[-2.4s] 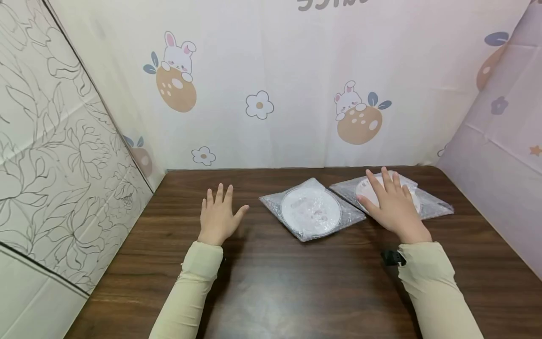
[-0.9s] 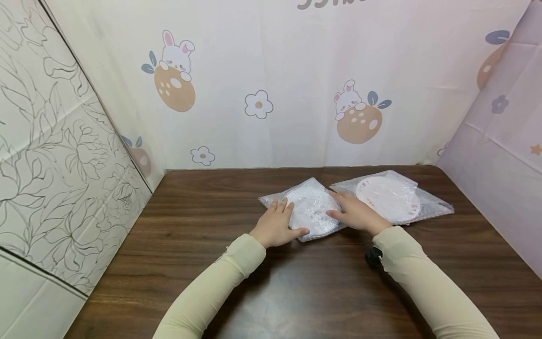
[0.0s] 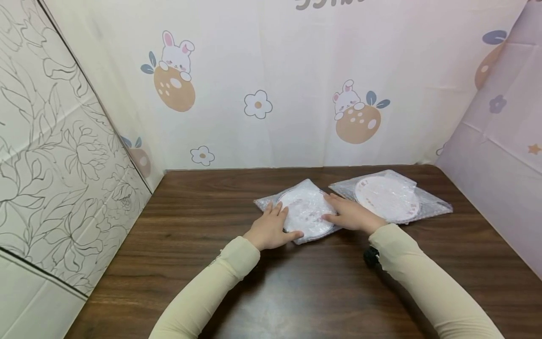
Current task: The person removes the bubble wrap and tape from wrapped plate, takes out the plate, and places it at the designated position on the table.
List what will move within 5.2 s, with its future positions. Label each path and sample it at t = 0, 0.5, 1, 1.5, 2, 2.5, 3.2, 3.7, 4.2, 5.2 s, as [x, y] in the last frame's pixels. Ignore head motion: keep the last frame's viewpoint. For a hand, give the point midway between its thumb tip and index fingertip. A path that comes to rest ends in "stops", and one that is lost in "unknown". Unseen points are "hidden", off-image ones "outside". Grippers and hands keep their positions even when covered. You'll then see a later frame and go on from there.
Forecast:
left hand: [303, 220] [298, 223] [297, 224] [299, 220] [307, 237] [306, 240] [306, 240] [308, 239] [308, 237] [307, 230]

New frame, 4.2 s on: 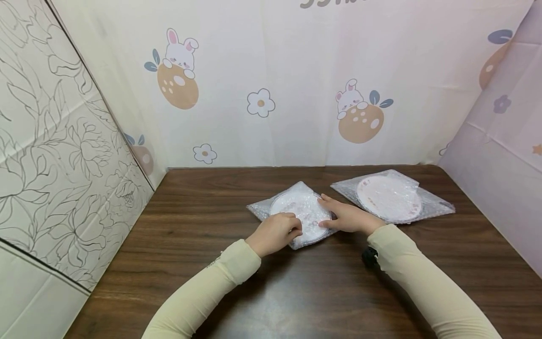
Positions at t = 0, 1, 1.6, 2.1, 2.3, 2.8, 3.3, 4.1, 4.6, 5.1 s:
left hand: [309, 236] [309, 228] [307, 224] [307, 222] [307, 220] [306, 217] [304, 213] [304, 209] [296, 208] [293, 204]

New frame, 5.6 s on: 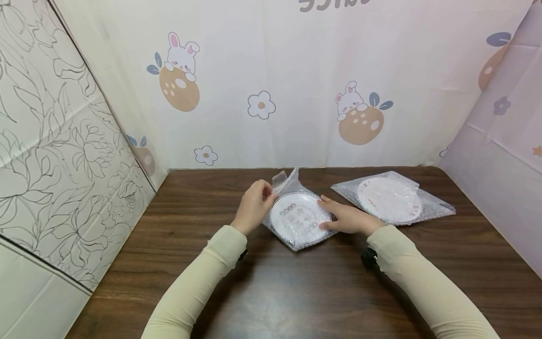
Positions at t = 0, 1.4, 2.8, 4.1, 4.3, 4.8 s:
left hand: [283, 194] [285, 200] [291, 214] [288, 223] stops
right hand: [327, 214] [327, 213] [326, 214] [323, 205] [326, 201] [339, 187]

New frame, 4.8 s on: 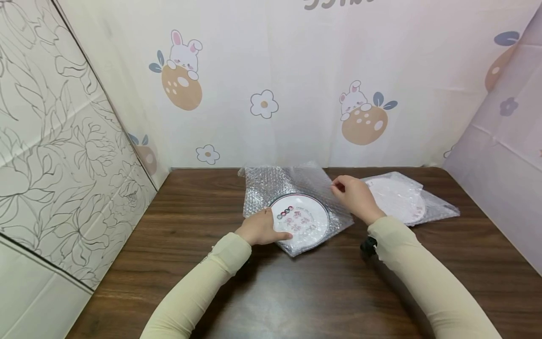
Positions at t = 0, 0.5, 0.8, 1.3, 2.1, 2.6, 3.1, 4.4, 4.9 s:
left hand: [289, 224] [289, 224] [288, 223] [288, 222] [287, 223] [287, 222] [288, 223] [282, 213] [282, 214]
right hand: [342, 188] [349, 186] [350, 188] [355, 195] [341, 177] [322, 204] [321, 208] unknown

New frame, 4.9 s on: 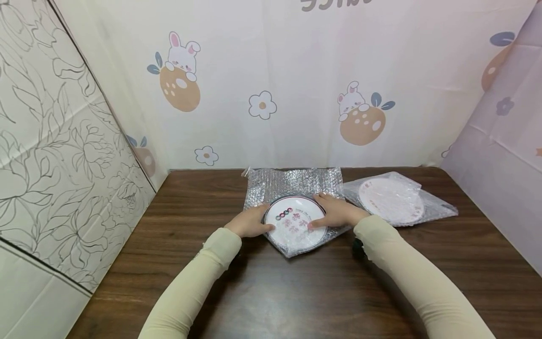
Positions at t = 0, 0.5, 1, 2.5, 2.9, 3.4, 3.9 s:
clear bubble wrap sheet: [296, 209] [296, 209] [296, 208] [295, 207] [297, 209] [300, 213] [303, 217]
right hand: [319, 209] [319, 206] [315, 204] [352, 231] [353, 236] [344, 251] [345, 256]

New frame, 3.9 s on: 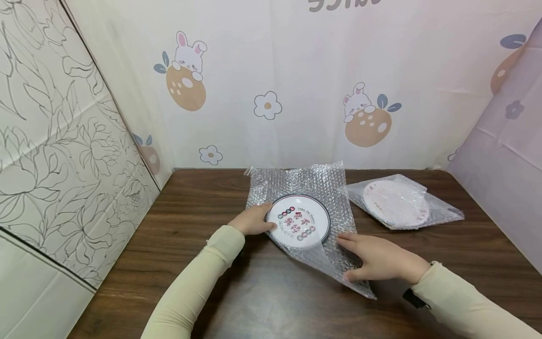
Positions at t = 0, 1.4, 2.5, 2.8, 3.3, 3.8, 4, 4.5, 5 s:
right hand: [348, 259] [347, 257] [335, 217] [335, 220] [335, 221] unknown

